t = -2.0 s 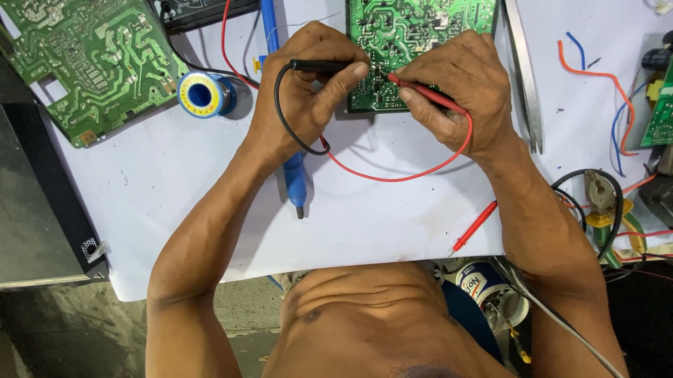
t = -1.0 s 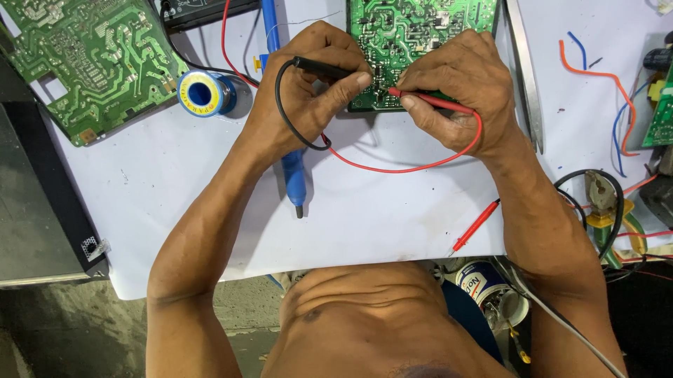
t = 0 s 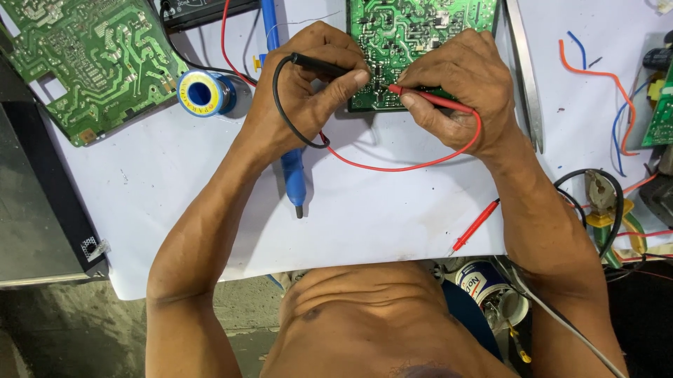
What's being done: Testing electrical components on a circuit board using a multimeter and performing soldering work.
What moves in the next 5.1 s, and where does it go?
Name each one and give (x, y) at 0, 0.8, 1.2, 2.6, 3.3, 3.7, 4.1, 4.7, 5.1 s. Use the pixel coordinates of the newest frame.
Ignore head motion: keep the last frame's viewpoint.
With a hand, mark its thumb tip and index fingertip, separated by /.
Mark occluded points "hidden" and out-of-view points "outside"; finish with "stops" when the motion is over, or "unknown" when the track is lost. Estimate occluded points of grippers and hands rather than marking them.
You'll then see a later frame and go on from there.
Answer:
black multimeter probe: (324, 67) (324, 67) (326, 68) (360, 84) (356, 85) (353, 79) (348, 74) stops
red multimeter probe: (431, 99) (432, 99) (431, 98) (444, 88) (450, 82) (448, 76) (447, 73) (444, 84) (447, 80)
left hand: (367, 73)/(368, 77) (366, 73)/(368, 76) (369, 73)/(369, 75) (392, 73)/(397, 51) (390, 71)/(395, 49) (384, 63)/(389, 44) (384, 59)/(389, 43) stops
right hand: (401, 92)/(402, 82) (401, 92)/(403, 84) (399, 92)/(401, 84) (412, 71)/(420, 57) (416, 67)/(416, 48) (420, 69)/(418, 46) (417, 67)/(413, 46) (414, 72)/(409, 51) (417, 69)/(415, 46)

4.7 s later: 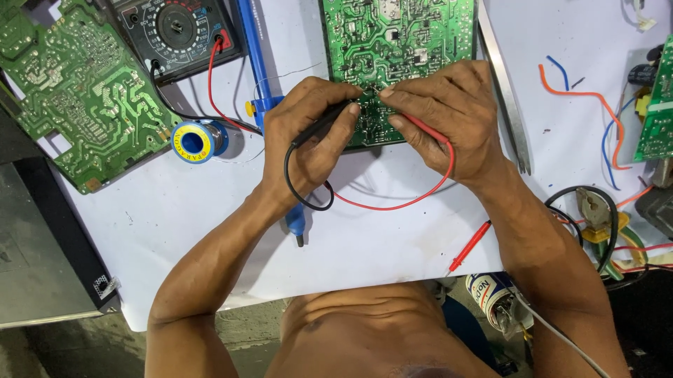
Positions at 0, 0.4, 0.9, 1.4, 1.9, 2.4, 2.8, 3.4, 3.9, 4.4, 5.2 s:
black multimeter probe: (324, 121) (325, 121) (328, 119) (334, 122) (338, 127) (337, 125) (331, 121) (327, 124) (332, 127) (350, 118) (349, 108)
red multimeter probe: (420, 123) (422, 120) (424, 116) (427, 118) (432, 119) (428, 119) (422, 117) (418, 121) (446, 108) (437, 109) (440, 108)
left hand: (353, 106)/(359, 94) (355, 106)/(360, 91) (359, 106)/(364, 91) (366, 110)/(371, 94) (370, 113)/(374, 96) (366, 109)/(370, 92) (360, 106)/(364, 90) (356, 107)/(359, 96) (362, 111)/(363, 91) (377, 104)/(380, 85) (379, 97)/(381, 76)
right hand: (389, 114)/(384, 94) (392, 111)/(389, 89) (396, 108)/(392, 87) (399, 107)/(395, 91) (402, 107)/(398, 95) (399, 108)/(393, 92) (393, 110)/(389, 88) (389, 116)/(382, 92) (421, 90)/(421, 83) (411, 90)/(407, 83) (412, 87)/(406, 80)

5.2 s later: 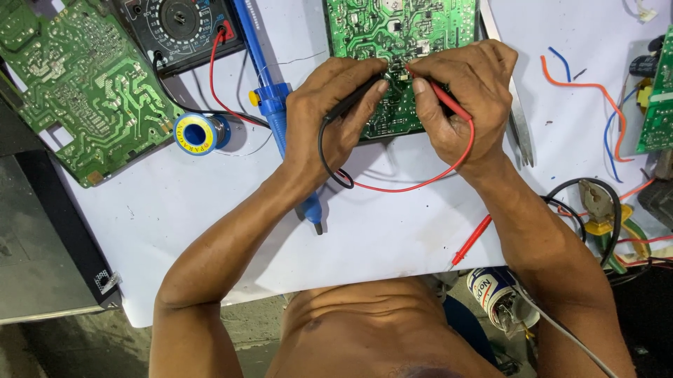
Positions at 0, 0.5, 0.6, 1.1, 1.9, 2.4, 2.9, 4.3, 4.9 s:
black multimeter probe: (353, 98) (351, 95) (348, 92) (350, 93) (364, 88) (363, 91) (375, 92) (374, 90) (366, 85)
red multimeter probe: (444, 97) (446, 90) (446, 87) (460, 86) (452, 87) (467, 85) stops
left hand: (383, 86)/(385, 65) (381, 82)/(384, 64) (379, 81)/(381, 61) (384, 84)/(385, 58) (394, 79)/(394, 56) (396, 80)/(398, 54) (406, 80)/(405, 56) (402, 78)/(402, 50) (397, 73)/(395, 46)
right hand: (416, 76)/(410, 69) (419, 71)/(415, 67) (418, 71)/(415, 64) (436, 66)/(432, 60) (430, 69)/(427, 62) (446, 63)/(441, 57) (442, 63)/(437, 55) stops

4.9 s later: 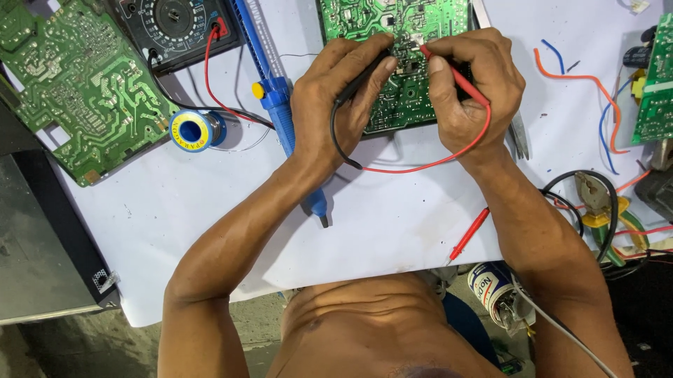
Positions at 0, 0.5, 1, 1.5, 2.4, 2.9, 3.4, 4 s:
black multimeter probe: (362, 78) (365, 79) (364, 80) (371, 81) (351, 71) (361, 77) (343, 69) (339, 69)
red multimeter probe: (459, 79) (446, 74) (451, 72) (455, 74) (449, 76) (446, 73) (446, 73) (435, 77)
left hand: (392, 65)/(390, 37) (395, 66)/(393, 42) (394, 67)/(392, 42) (399, 67)/(398, 42) (384, 60)/(383, 38) (391, 65)/(390, 42) (379, 56)/(378, 37) (372, 55)/(373, 41)
right hand: (435, 58)/(431, 51) (425, 55)/(423, 45) (427, 49)/(424, 44) (435, 51)/(431, 44) (426, 56)/(422, 46) (425, 55)/(425, 44) (422, 56)/(421, 46) (411, 64)/(414, 46)

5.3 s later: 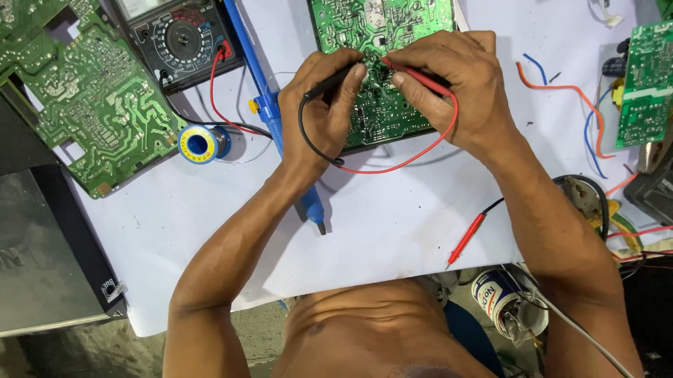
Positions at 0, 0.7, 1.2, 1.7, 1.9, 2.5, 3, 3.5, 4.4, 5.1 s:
black multimeter probe: (331, 81) (324, 78) (331, 76) (336, 63) (338, 68) (346, 72) (346, 70) (348, 61) (359, 59) (359, 63)
red multimeter probe: (419, 77) (420, 73) (430, 63) (435, 53) (430, 59) (428, 63) (427, 63) (438, 60) (436, 56) (446, 56)
left hand: (360, 70)/(361, 61) (352, 61)/(354, 52) (362, 65)/(362, 50) (367, 52)/(368, 41) (368, 54)/(369, 46) (374, 58)/(375, 43) (374, 58)/(375, 42) (377, 48)/(378, 32) (387, 43)/(388, 24) (388, 48)/(389, 29)
right hand: (391, 76)/(391, 62) (395, 61)/(390, 54) (408, 47)/(409, 37) (411, 44)/(414, 29) (405, 48)/(410, 38) (402, 49)/(404, 41) (403, 50)/(405, 43) (413, 44)/(412, 41) (415, 35)/(416, 36) (426, 35)/(430, 33)

